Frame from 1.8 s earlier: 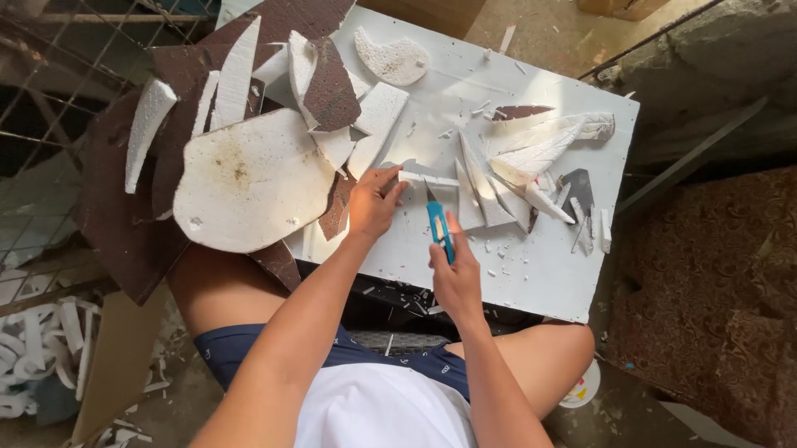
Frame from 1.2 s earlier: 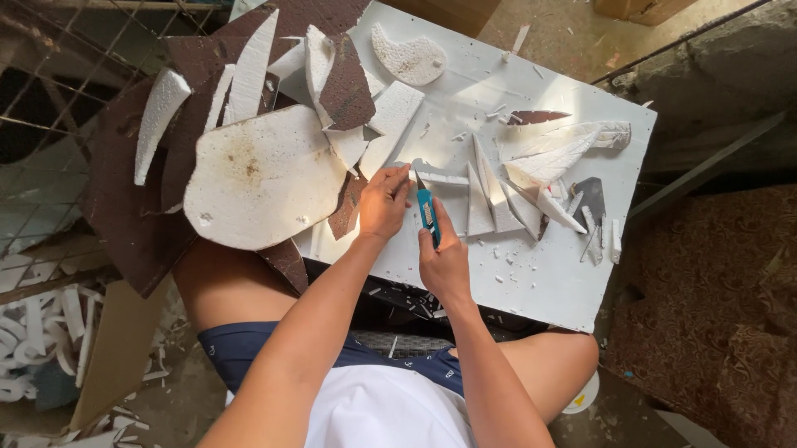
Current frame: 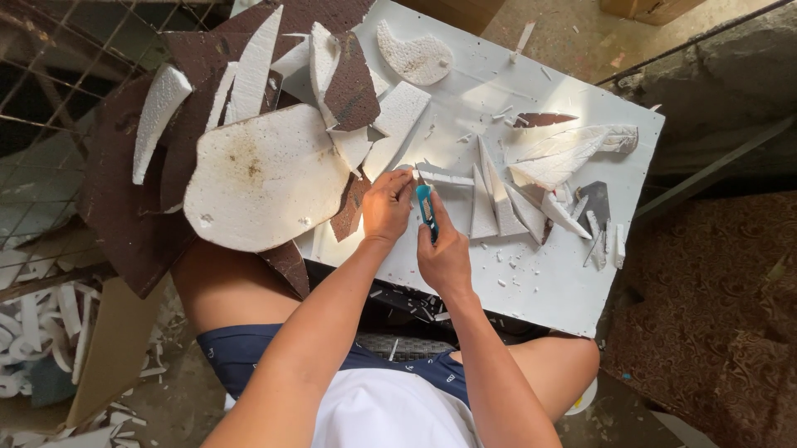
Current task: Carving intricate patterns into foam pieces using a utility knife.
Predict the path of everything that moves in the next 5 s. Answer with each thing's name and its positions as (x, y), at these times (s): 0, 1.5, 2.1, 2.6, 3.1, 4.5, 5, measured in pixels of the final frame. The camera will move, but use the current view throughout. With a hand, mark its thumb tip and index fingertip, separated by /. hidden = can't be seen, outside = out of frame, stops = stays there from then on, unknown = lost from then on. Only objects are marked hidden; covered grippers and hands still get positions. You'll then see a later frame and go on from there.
teal utility knife: (426, 205) (423, 195) (466, 244) (526, 248) (537, 277) hidden hidden
slim white foam wedge: (443, 178) (444, 177) (440, 170) (491, 243) (504, 275) (420, 197) (422, 197)
left hand: (413, 182)/(413, 175) (414, 185)/(415, 182) (416, 186)/(411, 173) (446, 229)/(451, 214) (457, 230)/(459, 190) (426, 217)/(420, 204) (430, 217)/(423, 202)
right hand: (426, 228)/(432, 193) (432, 240)/(427, 200) (451, 258)/(453, 257) (488, 245)/(498, 251) (505, 276)/(513, 282) unknown

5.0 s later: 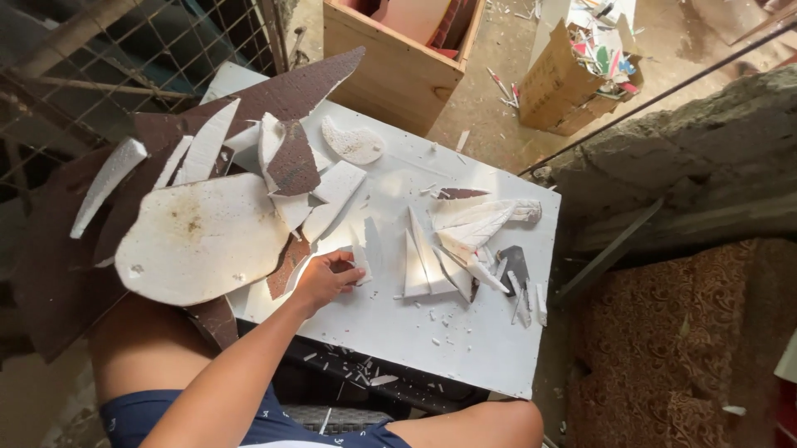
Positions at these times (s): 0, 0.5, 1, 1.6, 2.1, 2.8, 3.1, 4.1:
teal utility knife: hidden (571, 446) (456, 306) (388, 259) (383, 265) (380, 263) stops
slim white foam wedge: (359, 259) (365, 251) (369, 253) stops

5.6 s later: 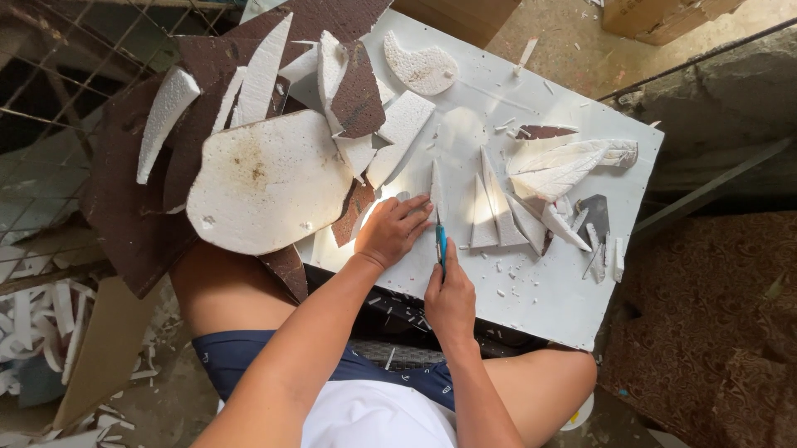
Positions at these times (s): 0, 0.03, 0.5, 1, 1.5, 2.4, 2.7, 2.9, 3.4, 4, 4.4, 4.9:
teal utility knife: (441, 244) (441, 245) (439, 254) (457, 266) (452, 204) (445, 216) (443, 229) (442, 239) (440, 254) (459, 235) (457, 199) (450, 200)
right hand: (439, 268)/(450, 239) (439, 269)/(450, 241) (436, 280)/(450, 250) (455, 284)/(464, 256) (455, 226)/(460, 195) (449, 237)/(453, 208) (444, 253)/(452, 222) (443, 263)/(451, 232) (440, 279)/(451, 246) (455, 251)/(468, 225) (455, 215)/(465, 194) (452, 215)/(460, 194)

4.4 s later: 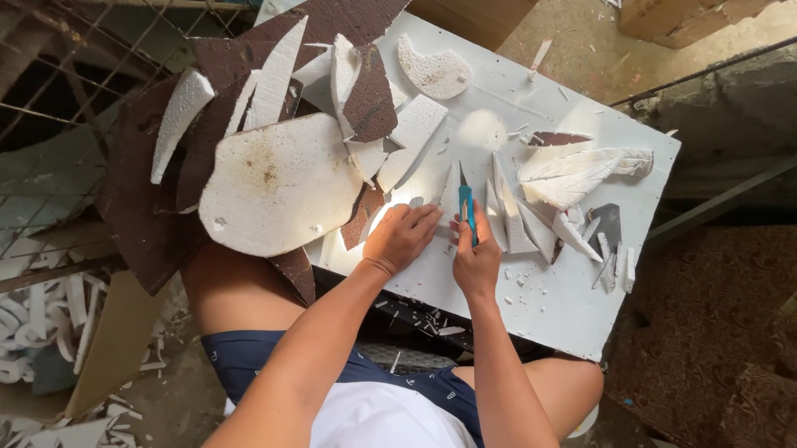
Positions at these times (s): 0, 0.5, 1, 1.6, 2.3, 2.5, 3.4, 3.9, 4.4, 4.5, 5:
teal utility knife: (467, 207) (460, 208) (465, 207) (459, 207) (459, 207) (459, 206) (457, 206) (456, 211) (454, 216) (455, 217) (453, 223)
right hand: (465, 223)/(475, 202) (461, 223)/(470, 202) (463, 222)/(473, 200) (459, 223)/(467, 203) (459, 223)/(467, 202) (458, 223)/(467, 203) (458, 223)/(466, 202) (456, 229)/(464, 207) (455, 234)/(463, 212) (456, 235)/(463, 212) (453, 241)/(462, 218)

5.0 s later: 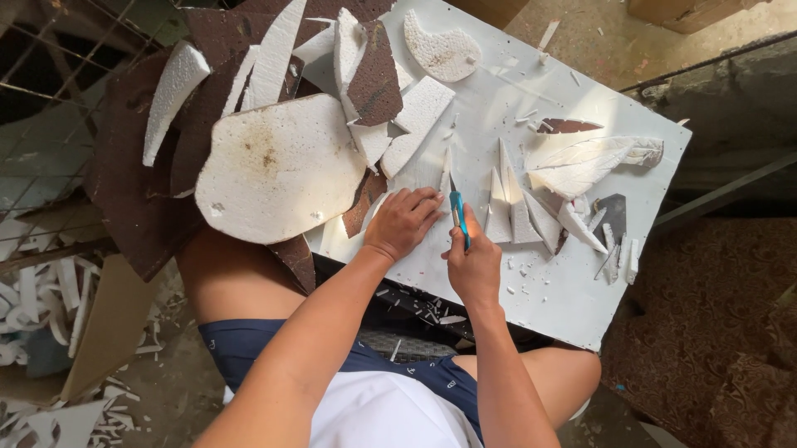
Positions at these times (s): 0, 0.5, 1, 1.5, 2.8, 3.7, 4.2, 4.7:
teal utility knife: (457, 212) (457, 219) (456, 229) (453, 242) (466, 195) (466, 201) (465, 214) (462, 231)
right hand: (457, 231)/(467, 207) (457, 237)/(466, 211) (456, 247)/(465, 222) (453, 262)/(462, 235) (467, 209)/(473, 188) (470, 214)/(471, 194) (468, 228)/(470, 206) (464, 247)/(468, 226)

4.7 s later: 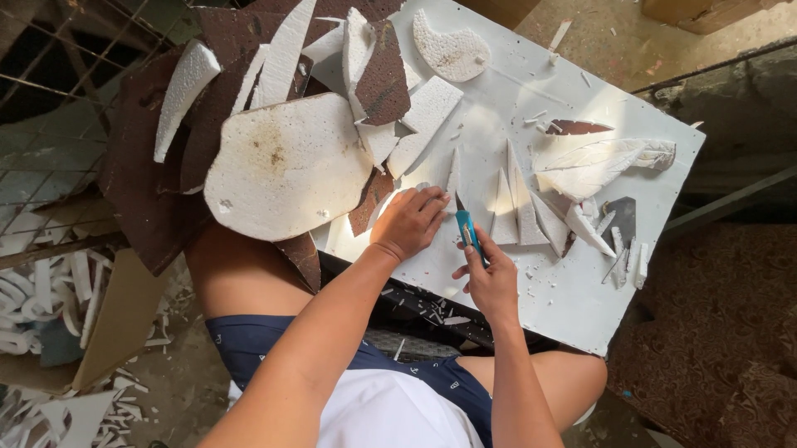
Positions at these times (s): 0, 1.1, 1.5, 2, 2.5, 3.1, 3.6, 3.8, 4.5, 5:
teal utility knife: (468, 231) (480, 203) (477, 197) (475, 195) (475, 193) (474, 203) (470, 222) (468, 233) (468, 215) (461, 201)
right hand: (470, 247)/(474, 227) (482, 218)/(486, 196) (478, 209)/(481, 187) (478, 210)/(480, 187) (478, 208)/(479, 184) (476, 217)/(478, 195) (474, 237)/(474, 214) (471, 249)/(472, 226) (465, 235)/(474, 209) (462, 219)/(469, 194)

